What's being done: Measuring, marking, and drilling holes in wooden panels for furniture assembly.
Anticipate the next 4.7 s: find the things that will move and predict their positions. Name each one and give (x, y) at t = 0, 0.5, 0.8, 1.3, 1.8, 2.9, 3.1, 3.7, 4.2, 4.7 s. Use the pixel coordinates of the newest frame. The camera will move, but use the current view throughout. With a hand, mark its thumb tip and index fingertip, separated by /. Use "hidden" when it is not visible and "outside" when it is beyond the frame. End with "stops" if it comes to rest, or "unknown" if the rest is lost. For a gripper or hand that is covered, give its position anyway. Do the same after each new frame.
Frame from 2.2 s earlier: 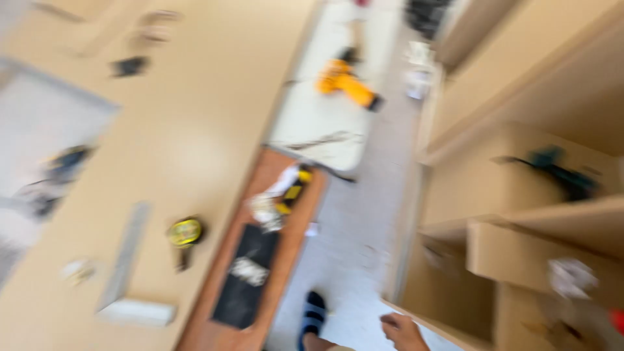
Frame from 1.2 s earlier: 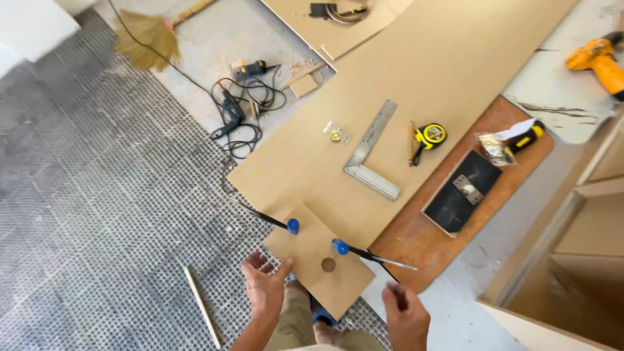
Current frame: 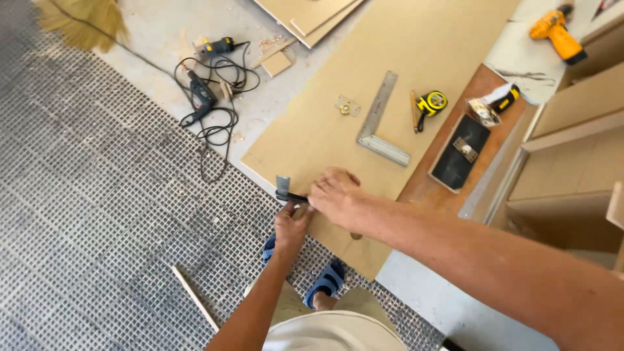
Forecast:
small wooden template board with hole: (349, 237) (352, 230) (356, 233) (350, 232) (355, 233) (353, 234) (352, 234) (340, 230) (335, 221) (337, 221)
F-clamp with blue handle: (412, 217) (412, 217) (412, 217) (412, 217) (412, 217) (412, 217) (412, 217) (412, 217) (369, 213) (366, 217)
left hand: (312, 209)/(310, 203) (313, 211)/(306, 200) (317, 213)/(309, 202) (315, 212)/(309, 201) (314, 212)/(310, 203) (316, 214)/(309, 204) (317, 212)/(310, 203) (337, 234)/(324, 225) (296, 236)/(333, 222) (321, 229)/(342, 216)
right hand: (333, 214)/(326, 197) (421, 265)/(407, 262) (416, 262)/(395, 254) (416, 264)/(397, 254) (421, 268)/(412, 264) (388, 252)/(382, 247) (387, 252)/(380, 249) (379, 246)/(373, 244) (381, 220)/(367, 198) (371, 206)/(365, 205)

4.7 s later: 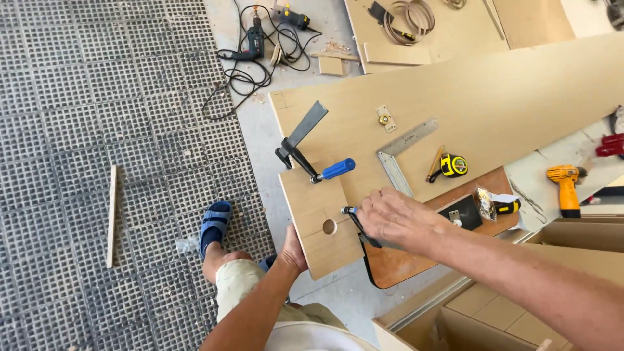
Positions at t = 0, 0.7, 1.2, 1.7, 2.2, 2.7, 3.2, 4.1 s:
small wooden template board with hole: (321, 219) (315, 219) (317, 217) (322, 231) (322, 231) (322, 231) (322, 231) (294, 212)
F-clamp with blue handle: (301, 160) (301, 160) (301, 160) (306, 167) (299, 164) (299, 163) (295, 152) (286, 141)
left hand: (304, 216)/(329, 217) (300, 216)/(325, 217) (298, 215)/(326, 216) (295, 181)/(292, 163) (294, 175)/(287, 159) (296, 178)/(287, 160) (292, 180)/(283, 159) (297, 196)/(294, 191)
right hand: (380, 216)/(375, 212) (369, 207)/(370, 200) (351, 205)/(367, 209) (347, 187)/(338, 172) (319, 172)/(337, 184) (323, 183)/(327, 187) (308, 140)/(338, 140) (332, 247)/(325, 242)

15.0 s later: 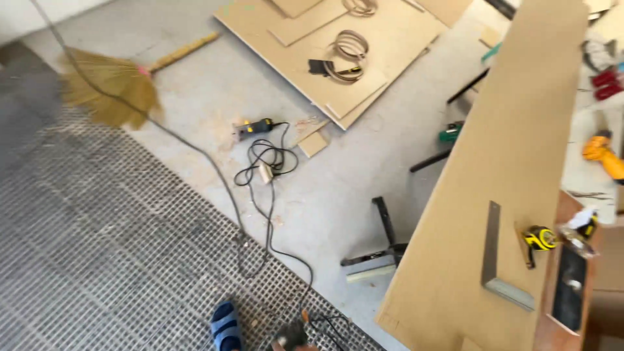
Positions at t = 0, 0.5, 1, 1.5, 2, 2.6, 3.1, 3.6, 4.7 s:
F-clamp with blue handle: hidden (509, 345) (509, 345) (509, 345) (509, 345) (538, 346) outside hidden outside
dark corded electric drill: hidden (379, 145) (504, 145) (510, 132) (511, 148) stops
metal plate fitting with brass cylinder: hidden hidden (391, 262) (433, 225) (449, 231) stops

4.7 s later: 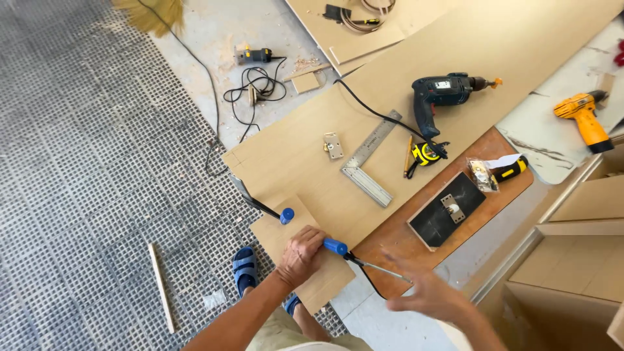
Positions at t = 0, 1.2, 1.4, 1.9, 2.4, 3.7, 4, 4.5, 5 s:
small wooden template board with hole: (302, 255) (302, 255) (302, 255) (302, 255) (302, 255) (307, 271) (323, 286) (412, 273) (423, 228)
F-clamp with blue handle: (261, 207) (261, 207) (270, 209) (253, 203) (260, 213) (253, 192) (354, 167) (370, 165) (371, 167)
F-clamp with blue handle: (355, 259) (396, 209) (404, 202) (386, 200) stops
metal plate fitting with brass cylinder: (332, 146) (332, 146) (332, 146) (332, 146) (332, 146) (332, 146) (332, 146) (332, 146) (307, 184)
left hand: (316, 247)/(326, 237) (248, 222)/(215, 192) (267, 215)/(265, 188) (250, 213)/(255, 204) (248, 213)/(248, 207) (248, 193)/(248, 191) (353, 159)/(349, 165) (365, 156)/(354, 154) (303, 192)/(308, 174)
right hand: (384, 305)/(377, 246) (402, 218)/(395, 222) (410, 215)/(403, 219) (281, 219)/(291, 232) (290, 260)/(298, 241) (328, 310)/(328, 309) (348, 335)/(349, 326) (418, 323)/(415, 318) (398, 262)/(391, 257)

